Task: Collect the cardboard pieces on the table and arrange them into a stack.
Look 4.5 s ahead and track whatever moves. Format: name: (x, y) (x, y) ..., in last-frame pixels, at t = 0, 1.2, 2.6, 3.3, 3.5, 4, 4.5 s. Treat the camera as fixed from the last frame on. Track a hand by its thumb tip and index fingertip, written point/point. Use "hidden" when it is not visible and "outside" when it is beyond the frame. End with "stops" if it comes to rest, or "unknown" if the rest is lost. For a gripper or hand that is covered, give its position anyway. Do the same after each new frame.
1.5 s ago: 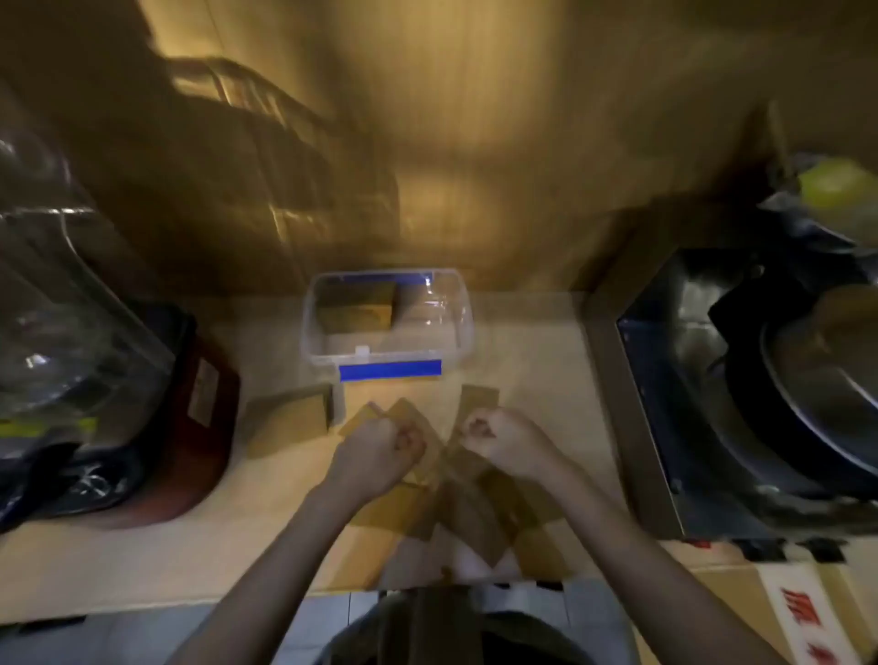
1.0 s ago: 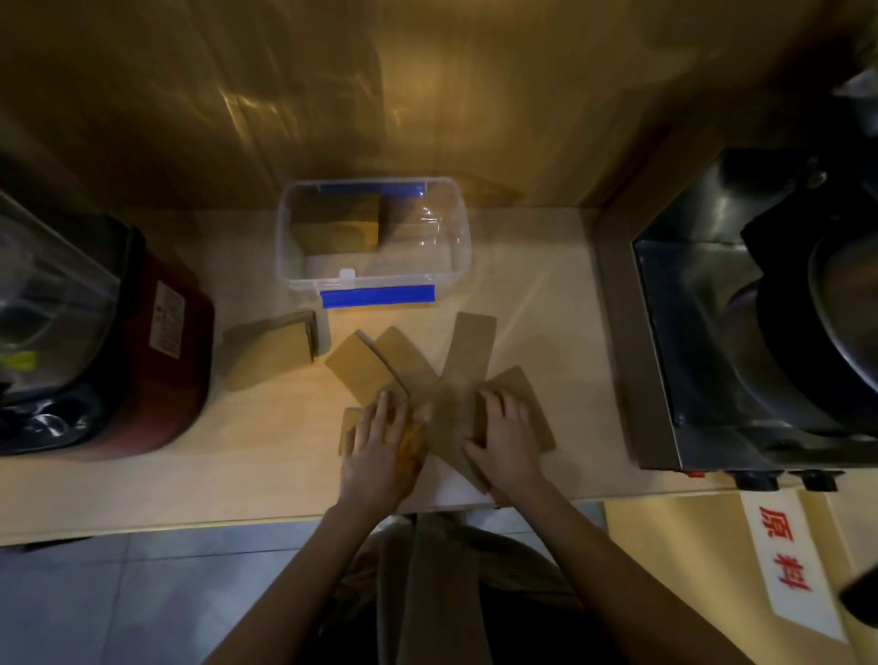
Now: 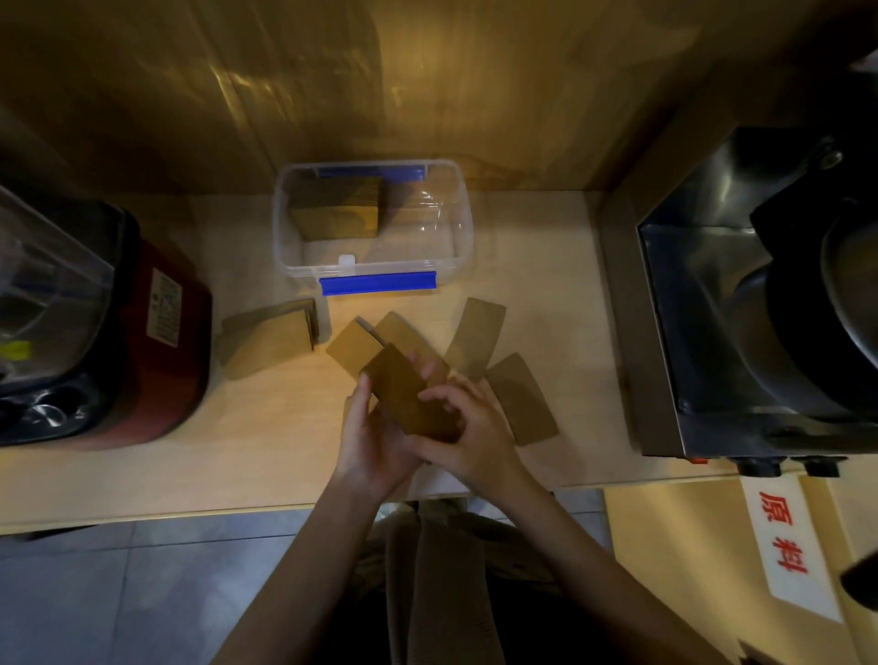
stack of brown cardboard pieces: (410, 395) (402, 445) (430, 431) (402, 397) (395, 394) stops
brown cardboard piece: (521, 399) (521, 399) (519, 392) (479, 326) (476, 327) (471, 328) (443, 333)
brown cardboard piece: (476, 337) (476, 337) (476, 337) (478, 310) (479, 312) (480, 320) (447, 326)
left hand: (385, 373)/(433, 360) (375, 385)/(414, 386) (422, 384)/(439, 383) (400, 358)/(419, 363) (388, 356)/(410, 359) (395, 348)/(415, 353) (389, 345)/(420, 352)
right hand: (407, 440)/(414, 398) (465, 443)/(485, 399) (511, 424)/(545, 386) (458, 346)/(500, 329) (450, 345)/(498, 329) (452, 347)/(493, 334) (435, 363)/(451, 329)

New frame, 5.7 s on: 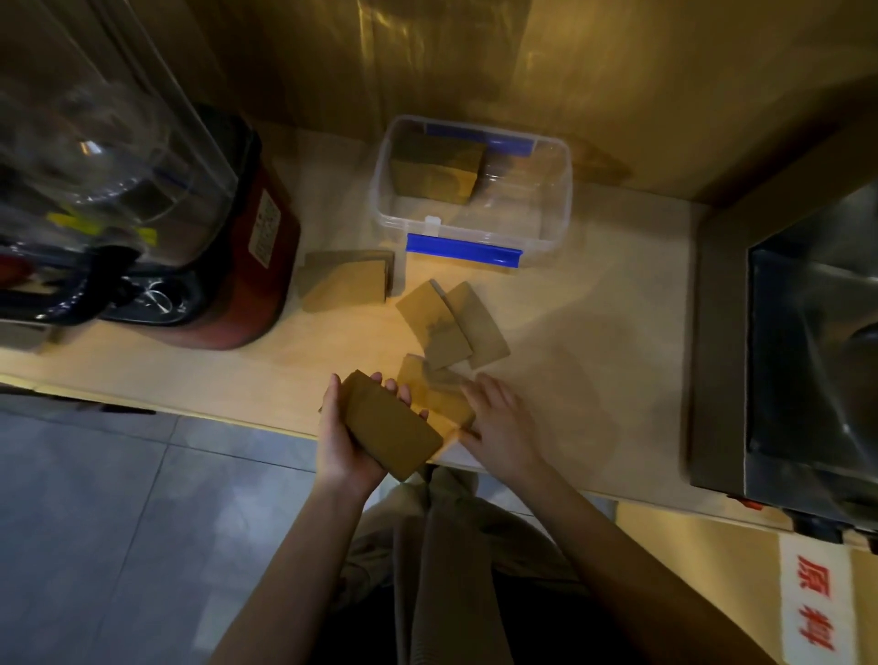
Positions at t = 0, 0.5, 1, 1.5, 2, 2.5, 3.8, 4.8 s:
stack of brown cardboard pieces: (390, 425) (377, 413) (366, 399) (370, 396) (390, 372) (408, 380) (409, 365) (475, 364)
brown cardboard piece: (436, 391) (421, 367) hidden hidden hidden hidden hidden hidden
brown cardboard piece: (434, 324) (434, 324) (420, 327) (435, 314) (390, 366) hidden hidden hidden
brown cardboard piece: (477, 324) (477, 324) (477, 324) (477, 324) (477, 324) (477, 324) (408, 360) hidden
left hand: (342, 372)/(384, 376) (342, 369)/(381, 358) (325, 360)/(370, 343) (325, 352)/(376, 342) (346, 344)/(416, 326) (399, 342)/(415, 330) (397, 334)/(433, 322) (446, 375)/(441, 340)
right hand: (458, 426)/(463, 379) (436, 412)/(449, 377) (429, 365)/(446, 331) (432, 345)/(460, 318) (405, 417)/(416, 365) (448, 390)/(449, 359) (422, 404)/(429, 352) (500, 385)/(503, 357)

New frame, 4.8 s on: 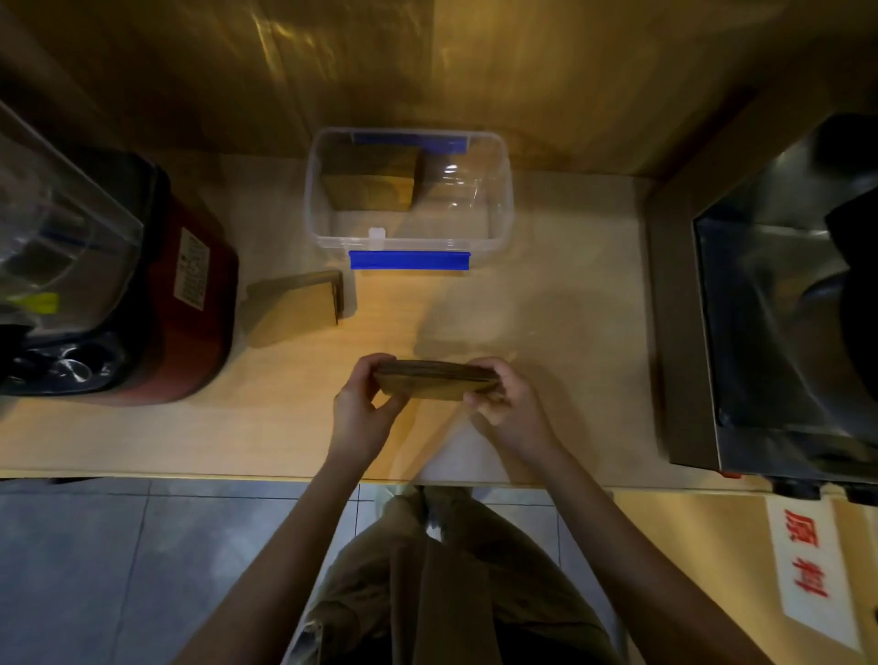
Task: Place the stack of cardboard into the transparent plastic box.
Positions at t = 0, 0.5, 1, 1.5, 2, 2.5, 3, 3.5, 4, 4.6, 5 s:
stack of brown cardboard pieces: (435, 378) (435, 367) (431, 363) (418, 367) (304, 322) (292, 315) (300, 308) (373, 349) (432, 366) (421, 362) (419, 361)
left hand: (407, 394)/(397, 359) (415, 383)/(391, 348) (399, 372)/(378, 341) (381, 378)/(373, 364) (263, 337)/(261, 339) (270, 325)/(237, 311) (287, 323)/(255, 315) (352, 361)/(331, 324) (417, 392)/(378, 331) (412, 388)/(375, 331) (398, 380)/(376, 334)
right hand: (464, 396)/(462, 368) (461, 386)/(473, 351) (465, 374)/(483, 335) (459, 368)/(459, 346) (344, 303)/(342, 314) (319, 310)/(314, 293) (329, 302)/(330, 276) (402, 369)/(400, 344) (450, 390)/(473, 339) (438, 388)/(470, 335) (444, 381)/(464, 340)

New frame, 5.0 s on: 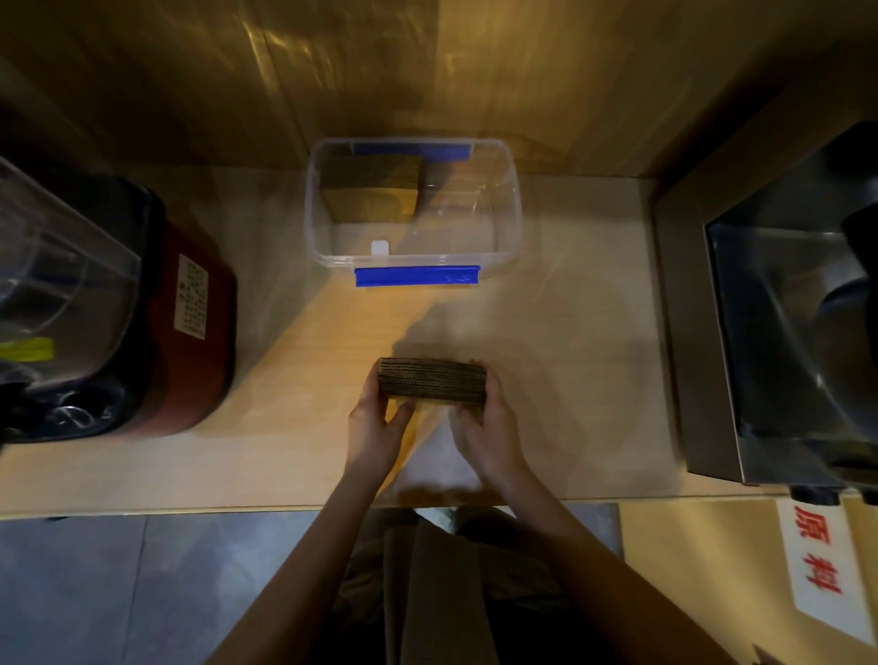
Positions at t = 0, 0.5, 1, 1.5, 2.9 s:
stack of brown cardboard pieces: (432, 381) (430, 373) (395, 226) (382, 207) (375, 196)
left hand: (411, 401)/(386, 355) (396, 393)/(383, 343) (350, 250)/(341, 197) (342, 215)/(331, 184) (351, 204)/(330, 160)
right hand: (459, 401)/(476, 357) (461, 398)/(463, 362) (433, 259)/(437, 212) (403, 226)/(412, 194) (456, 149)/(447, 126)

